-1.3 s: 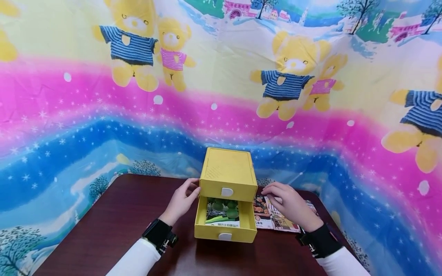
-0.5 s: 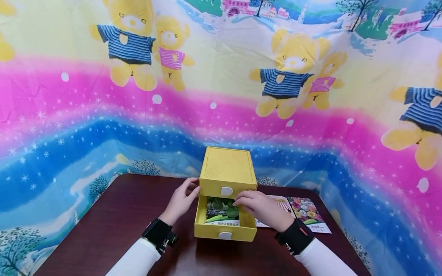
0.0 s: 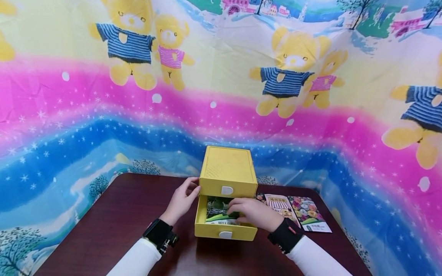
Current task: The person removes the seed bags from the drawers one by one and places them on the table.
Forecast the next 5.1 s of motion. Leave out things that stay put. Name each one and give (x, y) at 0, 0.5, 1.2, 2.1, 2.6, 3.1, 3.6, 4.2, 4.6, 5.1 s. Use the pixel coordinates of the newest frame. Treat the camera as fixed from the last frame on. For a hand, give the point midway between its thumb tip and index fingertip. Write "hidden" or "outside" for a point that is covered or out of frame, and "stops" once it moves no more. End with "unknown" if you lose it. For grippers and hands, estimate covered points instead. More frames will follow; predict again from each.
green gourd seed bag: (220, 211) (221, 211) (221, 210) (223, 206) (223, 205) (222, 201) (228, 205) (243, 188) (259, 181) (278, 176)
right hand: (231, 220) (231, 223) (230, 221) (235, 218) (237, 212) (238, 205) (244, 197) (265, 181) (284, 174) (305, 174)

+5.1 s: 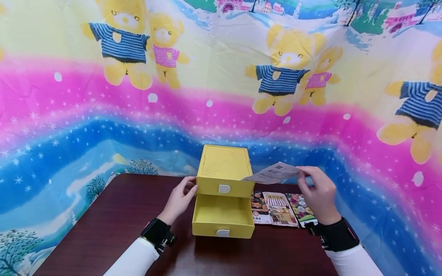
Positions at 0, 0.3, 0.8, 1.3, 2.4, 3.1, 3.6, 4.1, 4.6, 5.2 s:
green gourd seed bag: (274, 174) (283, 176) (291, 191) (283, 205) (271, 224) (266, 235) (262, 240) (263, 246) (263, 250) (263, 250)
right hand: (300, 171) (311, 175) (318, 190) (309, 203) (290, 222) (283, 240) (278, 255) (275, 267) (273, 274) (273, 274)

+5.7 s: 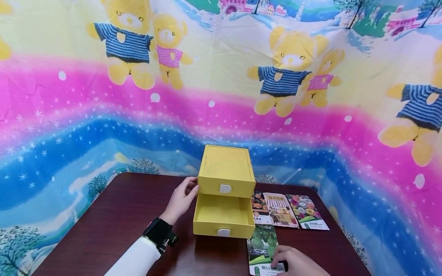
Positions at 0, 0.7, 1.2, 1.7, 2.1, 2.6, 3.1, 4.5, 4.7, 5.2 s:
yellow drawer with white handle: (224, 222) (224, 222) (224, 222) (224, 222) (224, 222) (224, 222) (224, 222) (224, 215) (224, 213) (224, 210)
left hand: (199, 183) (198, 188) (196, 197) (196, 206) (195, 213) (198, 216) (197, 216) (197, 205) (197, 203) (198, 198)
right hand: (274, 275) (270, 263) (268, 228) (256, 217) (246, 221) (245, 222) (246, 220) (251, 207) (250, 205) (250, 199)

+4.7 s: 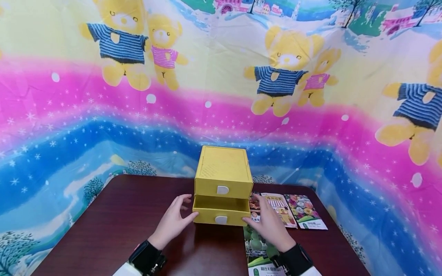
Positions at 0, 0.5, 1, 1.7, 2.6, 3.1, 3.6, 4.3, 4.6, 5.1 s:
yellow drawer with white handle: (222, 214) (221, 211) (221, 208) stops
left hand: (195, 205) (195, 199) (196, 197) stops
right hand: (248, 206) (247, 200) (247, 197) (247, 195) (246, 198) (249, 207) (226, 219) (220, 222) stops

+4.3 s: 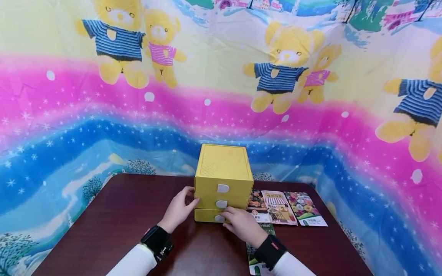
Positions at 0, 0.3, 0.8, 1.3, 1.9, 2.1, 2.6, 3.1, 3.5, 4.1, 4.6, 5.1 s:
yellow drawer with white handle: (219, 217) (218, 217) (218, 218) (219, 221) (219, 228) (219, 232) (220, 236) (220, 243) (221, 248) stops
right hand: (221, 221) (220, 222) (220, 223) (220, 232) (220, 242) (219, 246) (218, 254) (219, 264) (220, 271) (219, 273) (223, 248) (222, 241)

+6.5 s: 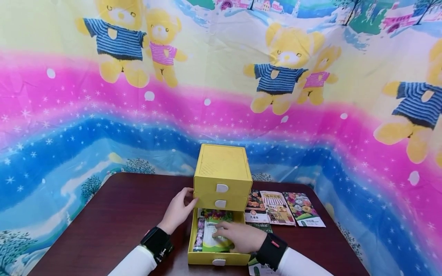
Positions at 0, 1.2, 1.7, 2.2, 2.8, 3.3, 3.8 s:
lime green and white seed bag: (218, 232) (218, 224) (219, 217) (233, 213) (267, 201) (288, 207) (294, 222)
right hand: (221, 246) (228, 232) (232, 219) (245, 209) (284, 195) (302, 202) (307, 215)

